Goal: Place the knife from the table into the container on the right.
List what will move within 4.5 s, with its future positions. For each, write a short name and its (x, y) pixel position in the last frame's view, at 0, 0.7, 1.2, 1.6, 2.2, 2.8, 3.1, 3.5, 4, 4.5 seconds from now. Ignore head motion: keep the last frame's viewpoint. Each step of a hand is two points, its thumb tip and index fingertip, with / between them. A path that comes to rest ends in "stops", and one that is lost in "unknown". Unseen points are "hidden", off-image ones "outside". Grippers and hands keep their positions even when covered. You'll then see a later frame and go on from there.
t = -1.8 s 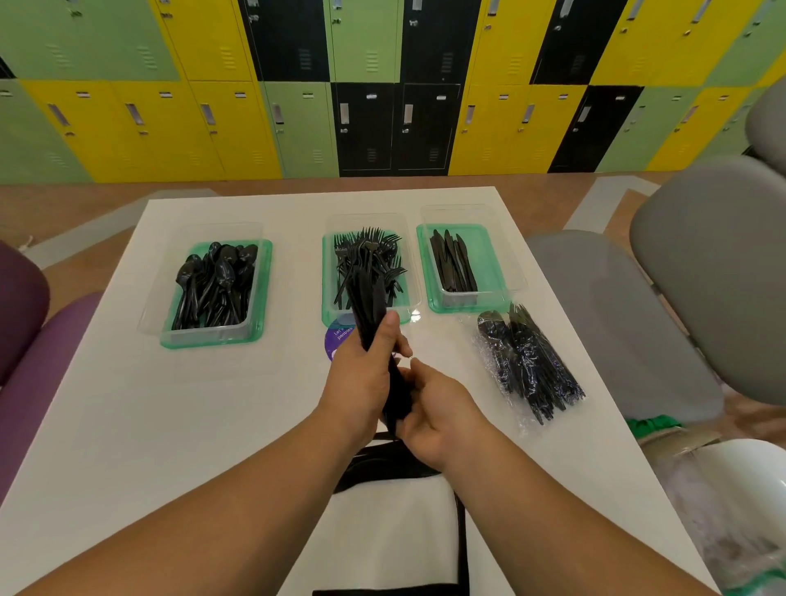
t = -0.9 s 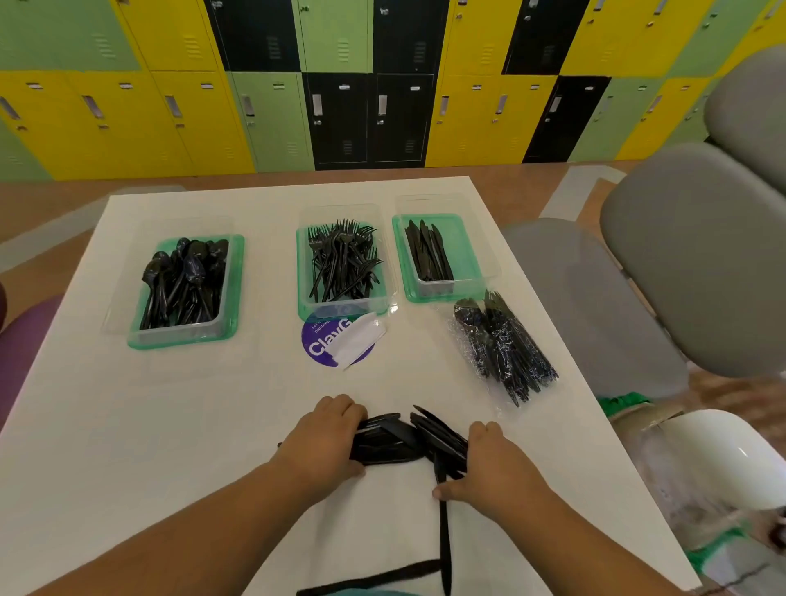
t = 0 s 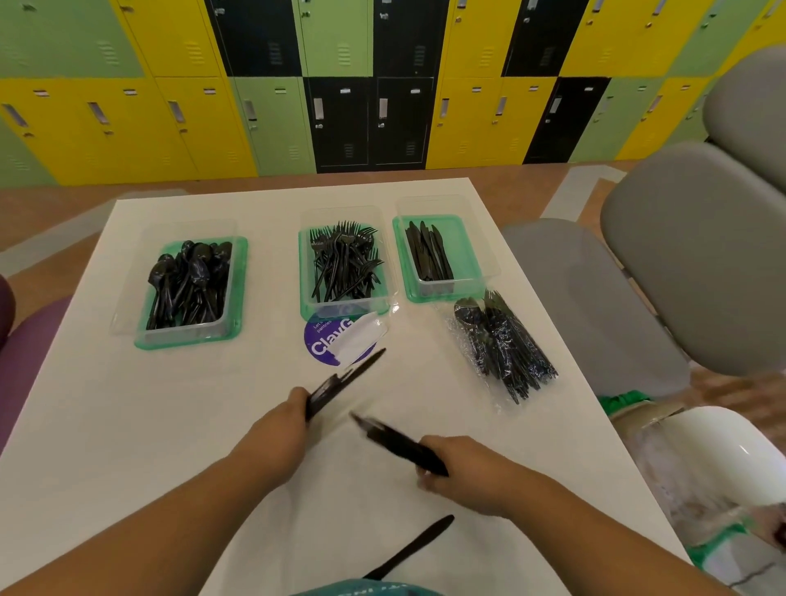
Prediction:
bunch of black plastic knives: (430, 460) (406, 459) (355, 383) (344, 366) (313, 311) (307, 362) (315, 379) (333, 352) (352, 321) (351, 314)
small bunch of black plastic knives: (307, 407) (282, 396) hidden hidden hidden hidden hidden hidden hidden hidden
black plastic knife: (409, 549) (409, 549) (409, 549) (409, 549) (409, 549) (389, 452) (388, 408) hidden hidden hidden
left hand: (315, 408)/(312, 411) (313, 380)/(302, 394) (387, 351)/(374, 351) (359, 334)/(375, 345) (324, 276)/(326, 291) (332, 330)/(332, 345) (345, 346)/(344, 354) (348, 315)/(356, 326) (394, 315)/(380, 297) (390, 326)/(388, 323)
right hand: (417, 479)/(417, 469) (410, 463)/(406, 450) (357, 380)/(350, 374) (342, 381)/(343, 353) (377, 368)/(357, 379) (387, 450)/(390, 440) (386, 387)/(382, 389) (362, 354)/(355, 360) (361, 361)/(338, 373) (368, 331)/(339, 342)

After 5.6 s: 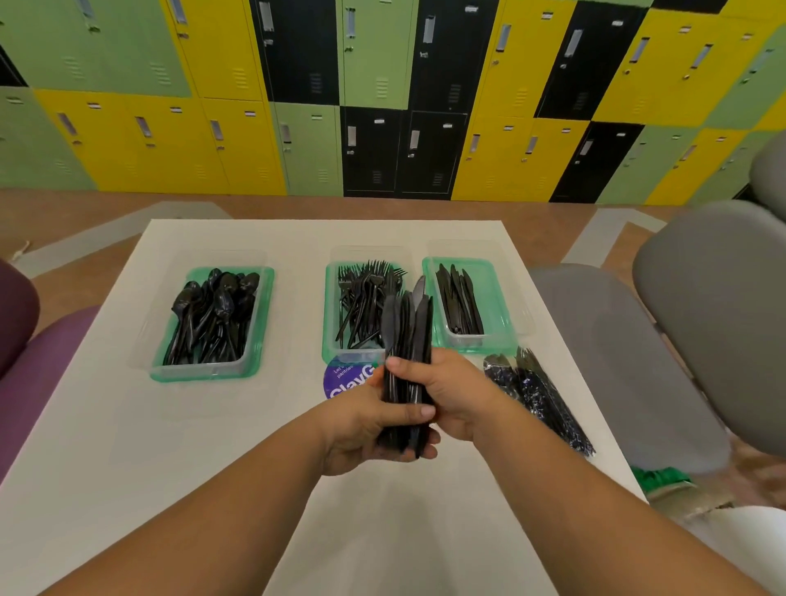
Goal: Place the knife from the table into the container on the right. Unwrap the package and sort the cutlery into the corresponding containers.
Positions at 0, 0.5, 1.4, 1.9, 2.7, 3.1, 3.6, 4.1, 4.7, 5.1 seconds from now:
bunch of black plastic knives: (407, 372) (468, 273) (467, 300) stops
clear plastic bag: (540, 403) (540, 403) (540, 403) (540, 403) (532, 406) (517, 391) (433, 460) (398, 458) (397, 434) (403, 441)
bunch of mixed black cutlery: (544, 399) (544, 399) (544, 399) (544, 399) (535, 402) (523, 389) (432, 470) (397, 471) (392, 462) (399, 471)
left hand: (436, 414)/(435, 398) (341, 346)/(349, 347) (369, 328)/(365, 337) (362, 303)/(359, 306) (384, 398)/(393, 396) (386, 412)/(395, 412) (363, 434)/(386, 432) (338, 425)/(347, 424) (351, 414)/(355, 390) (351, 392)/(345, 396)
right hand: (388, 363)/(382, 370) (455, 269)/(455, 272) (475, 307)/(485, 291) (481, 301)/(486, 283) (476, 428)/(512, 400) (539, 416)/(532, 408) (464, 438)/(460, 438) (462, 463)/(431, 442) (430, 456)/(450, 371) (468, 388)/(460, 399)

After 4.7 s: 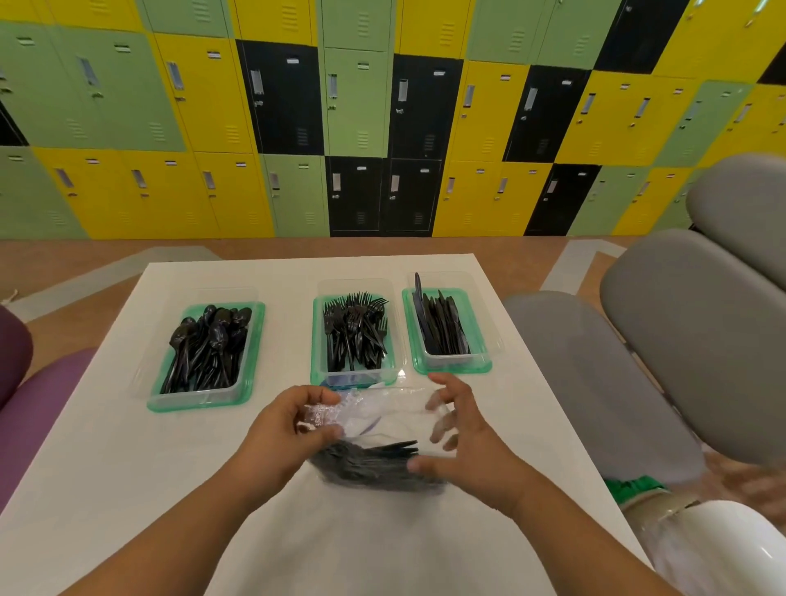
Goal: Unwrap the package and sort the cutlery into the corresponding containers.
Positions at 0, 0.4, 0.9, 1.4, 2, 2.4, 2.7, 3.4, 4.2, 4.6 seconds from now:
clear plastic bag: (378, 440) (382, 445) (383, 431) (379, 437) (397, 442) (396, 452) (391, 442) (374, 419) (329, 516) (329, 516)
bunch of mixed black cutlery: (375, 465) (380, 470) (386, 469) (373, 465) (381, 464) (380, 464) (391, 438) (400, 425) (465, 424) (421, 409)
left hand: (337, 424)/(340, 402) (337, 403)/(331, 405) (358, 448)/(347, 380) (347, 372)/(343, 387) (380, 398)/(375, 404) (386, 394)/(385, 398) (341, 441)/(334, 462) (308, 394)/(302, 434) (291, 469)/(257, 445) (352, 518)/(336, 441)
right hand: (408, 458)/(422, 381) (439, 394)/(432, 404) (437, 395)/(434, 409) (380, 430)/(372, 397) (404, 460)/(408, 456) (389, 467)/(394, 462) (376, 435)/(360, 444) (376, 420)/(356, 419) (437, 437)/(439, 434) (390, 427)/(393, 416)

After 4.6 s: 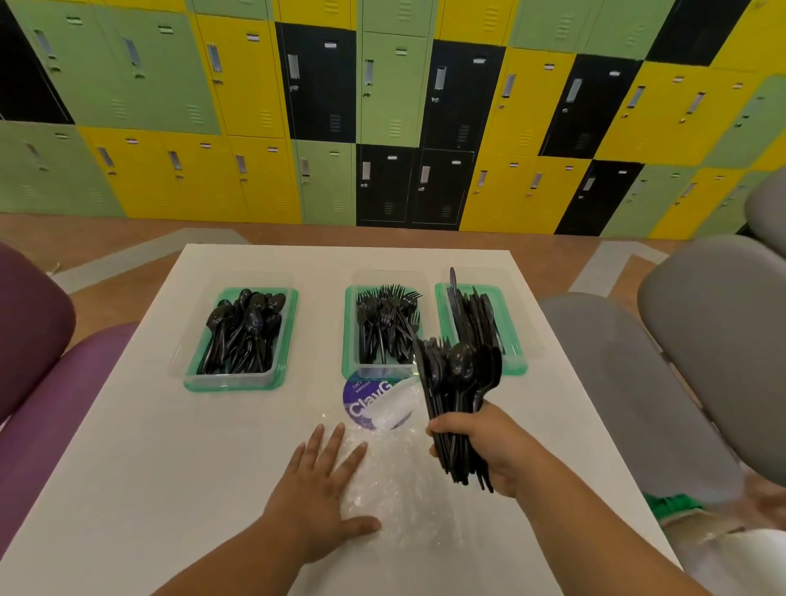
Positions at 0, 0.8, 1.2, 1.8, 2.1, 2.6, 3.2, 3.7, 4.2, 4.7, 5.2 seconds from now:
bunch of mixed black cutlery: (459, 409) (394, 415) (362, 396) (359, 378) (358, 384) (354, 388) (348, 404) (344, 400) (296, 404) (233, 384) (198, 360)
bunch of black plastic spoons: hidden hidden hidden hidden hidden hidden hidden hidden (344, 383) (244, 364) (186, 331)
left hand: (383, 514)/(367, 434) (415, 416)/(428, 420) (381, 391)/(393, 394) (381, 378)/(390, 373) (386, 385)/(393, 369) (383, 388)/(391, 377) (378, 396)/(379, 390) (370, 401)/(374, 379) (326, 405)/(332, 390) (258, 384)/(262, 358) (216, 355)/(224, 350)
right hand: (428, 425)/(431, 414) (373, 457)/(366, 480) (364, 407)/(361, 437) (391, 369)/(387, 372) (391, 365)/(375, 366) (381, 354)/(378, 374) (384, 354)/(367, 385) (335, 384)/(342, 383) (318, 381)/(310, 383) (239, 369)/(245, 365) (208, 341)/(207, 340)

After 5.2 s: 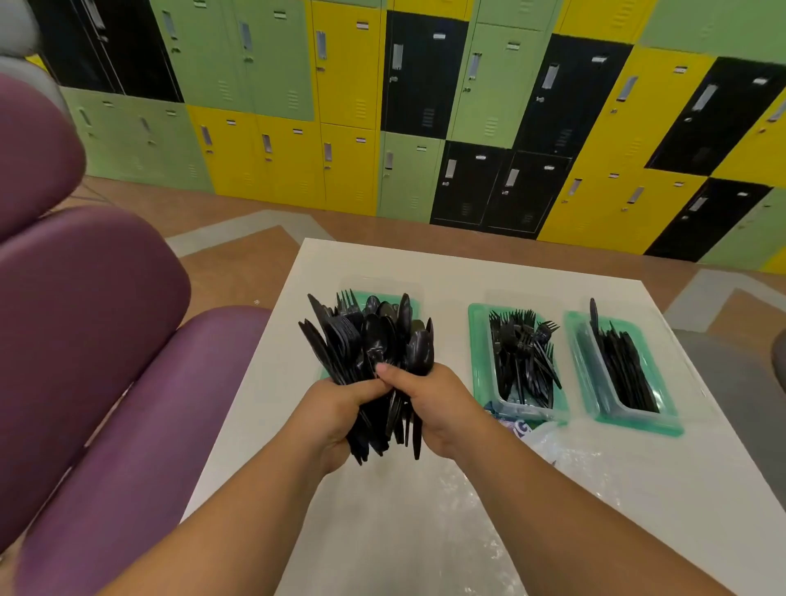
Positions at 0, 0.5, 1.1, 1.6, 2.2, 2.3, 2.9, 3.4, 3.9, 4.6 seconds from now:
bunch of mixed black cutlery: (366, 383) (312, 355) (298, 355) (309, 357) (341, 367) (346, 368) (400, 384) (408, 386) (321, 369) (360, 380)
bunch of black plastic spoons: (414, 375) (393, 324) (377, 337) (383, 341) stops
bunch of black plastic forks: hidden hidden hidden hidden hidden hidden (467, 365) (475, 366) (424, 343) (416, 353)
left hand: (390, 384)/(394, 376) (345, 360)/(346, 361) (331, 358)/(329, 359) (341, 360)/(342, 362) (369, 367)/(383, 364) (376, 371)/(389, 361) (440, 386)/(445, 374) (441, 387)/(450, 382) (351, 374)/(354, 380) (391, 380)/(397, 377)
right hand: (380, 366)/(374, 363) (374, 317)/(375, 326) (366, 326)/(376, 339) (384, 336)/(386, 335) (347, 334)/(344, 367) (362, 340)/(356, 360) (427, 358)/(431, 372) (445, 360)/(437, 371) (401, 339)/(398, 350) (394, 341)/(384, 364)

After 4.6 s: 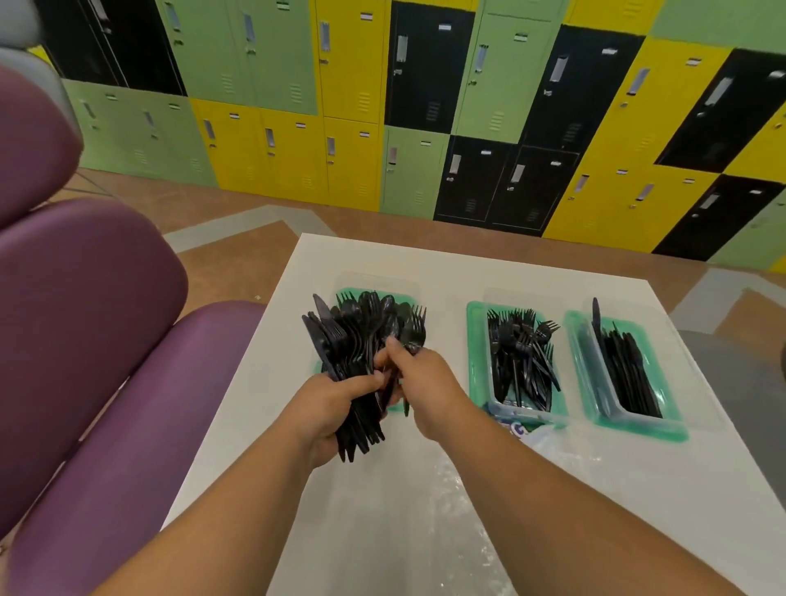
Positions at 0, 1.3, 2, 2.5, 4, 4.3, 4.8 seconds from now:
bunch of mixed black cutlery: (350, 381) (502, 410) (491, 396) (488, 365) (484, 387) (487, 387) (523, 386)
bunch of black plastic forks: (409, 354) (582, 403) (576, 386) (550, 364) (566, 350) stops
black plastic knife: hidden hidden (533, 374) (512, 352) (522, 356) (565, 360) (631, 365)
left hand: (382, 382)/(389, 379) (552, 423)/(556, 413) (532, 396)/(531, 401) (515, 358)/(513, 367) (514, 380)/(521, 390) (517, 385)/(523, 393) (547, 377)/(549, 395)
right hand: (386, 341)/(375, 365) (513, 384)/(517, 398) (533, 369)/(529, 388) (523, 349)/(515, 356) (527, 343)/(517, 356) (569, 344)/(551, 353) (632, 364)/(632, 363)

